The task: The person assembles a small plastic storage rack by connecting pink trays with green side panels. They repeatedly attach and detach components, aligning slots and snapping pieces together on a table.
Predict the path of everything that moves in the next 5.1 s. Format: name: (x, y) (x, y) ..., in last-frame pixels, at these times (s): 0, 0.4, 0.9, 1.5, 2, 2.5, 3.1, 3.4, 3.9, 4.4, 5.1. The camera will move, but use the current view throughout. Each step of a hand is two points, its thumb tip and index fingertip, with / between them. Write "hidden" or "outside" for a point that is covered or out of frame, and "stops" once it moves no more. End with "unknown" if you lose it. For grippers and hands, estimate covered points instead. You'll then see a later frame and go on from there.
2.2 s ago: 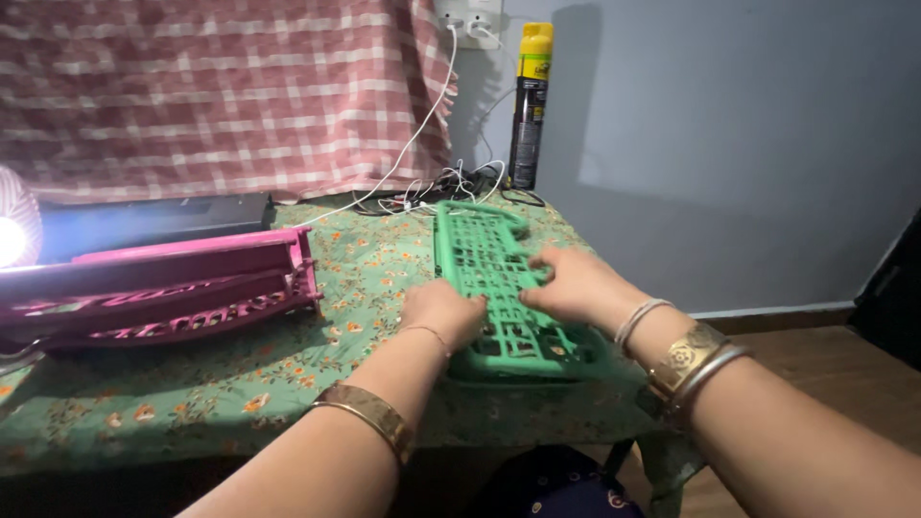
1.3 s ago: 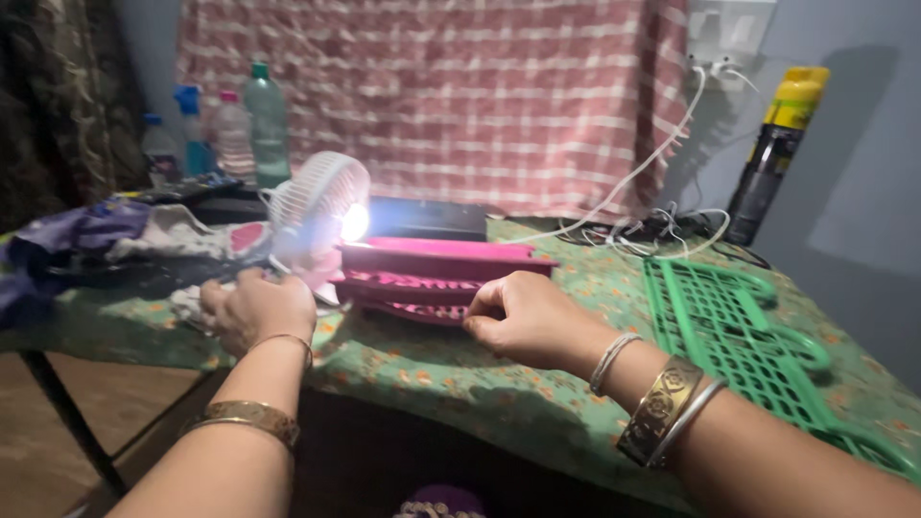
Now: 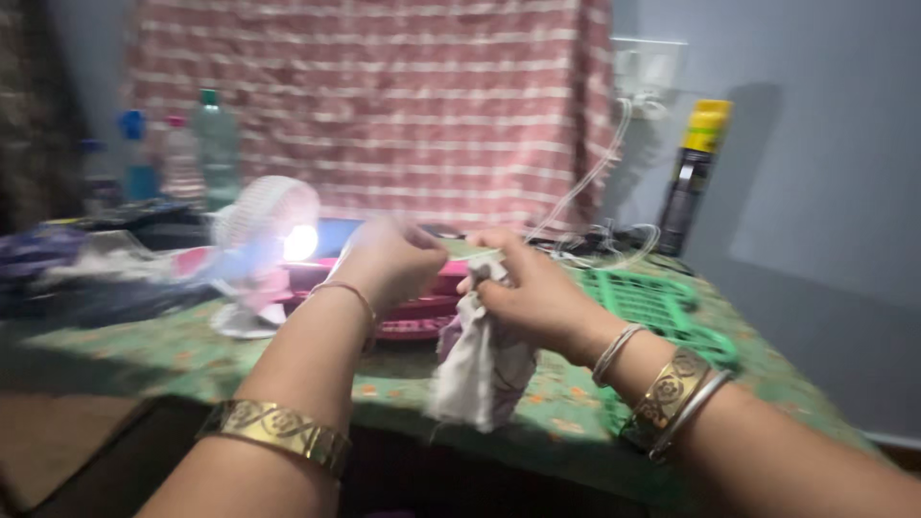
white cleaning cloth: (479, 353) (647, 403) (634, 405) (696, 395) (596, 374) (560, 374) (520, 375) (581, 327) (482, 343) (523, 342) (540, 334)
pink perforated plastic tray: (417, 279) (394, 269) (463, 262) (556, 281) (543, 405) (593, 381) (578, 369) (559, 375) (582, 363) (543, 380) (532, 373)
left hand: (441, 258)/(447, 253) (433, 287)/(450, 272) (456, 284)/(468, 283) (603, 346)/(608, 345) (499, 302)/(466, 298) (494, 339)/(465, 336) (490, 346)/(468, 341) (481, 342)/(466, 342) (469, 317)/(464, 332) (314, 287)/(276, 320) (438, 305)/(415, 304)
right hand: (482, 287)/(473, 253) (638, 365)/(636, 334) (617, 408)/(618, 370) (682, 366)/(668, 350) (595, 388)/(586, 369) (528, 396)/(514, 394) (552, 384)/(525, 375) (569, 311)/(565, 300) (487, 348)/(484, 348) (524, 351)/(523, 331) (545, 328)/(535, 315)

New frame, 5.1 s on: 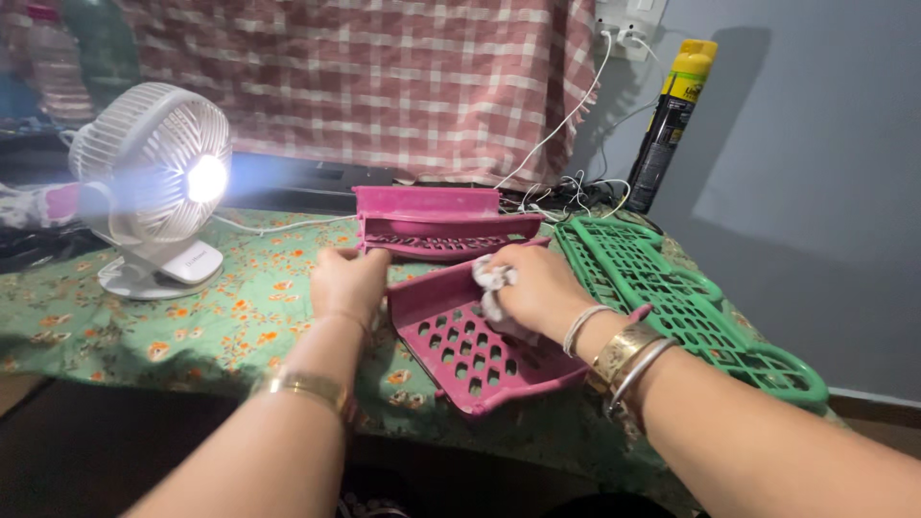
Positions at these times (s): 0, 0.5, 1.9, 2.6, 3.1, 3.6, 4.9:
white cleaning cloth: (497, 292) (428, 306) (433, 304) (445, 280) (453, 265) (415, 274) (354, 286)
pink perforated plastic tray: (486, 334) (477, 328) (490, 326) (497, 318) (435, 297) (420, 291) (416, 301)
left hand: (383, 258)/(356, 256) (397, 268)/(392, 276) (400, 270)/(396, 277) (398, 266)/(390, 276) (386, 240)/(350, 233) (427, 347)/(370, 326) (396, 325)/(334, 298)
right hand: (502, 285)/(491, 270) (443, 310)/(433, 305) (455, 316)/(443, 312) (416, 320)/(408, 319) (462, 284)/(453, 268) (425, 294)/(422, 290) (365, 286)/(367, 276)

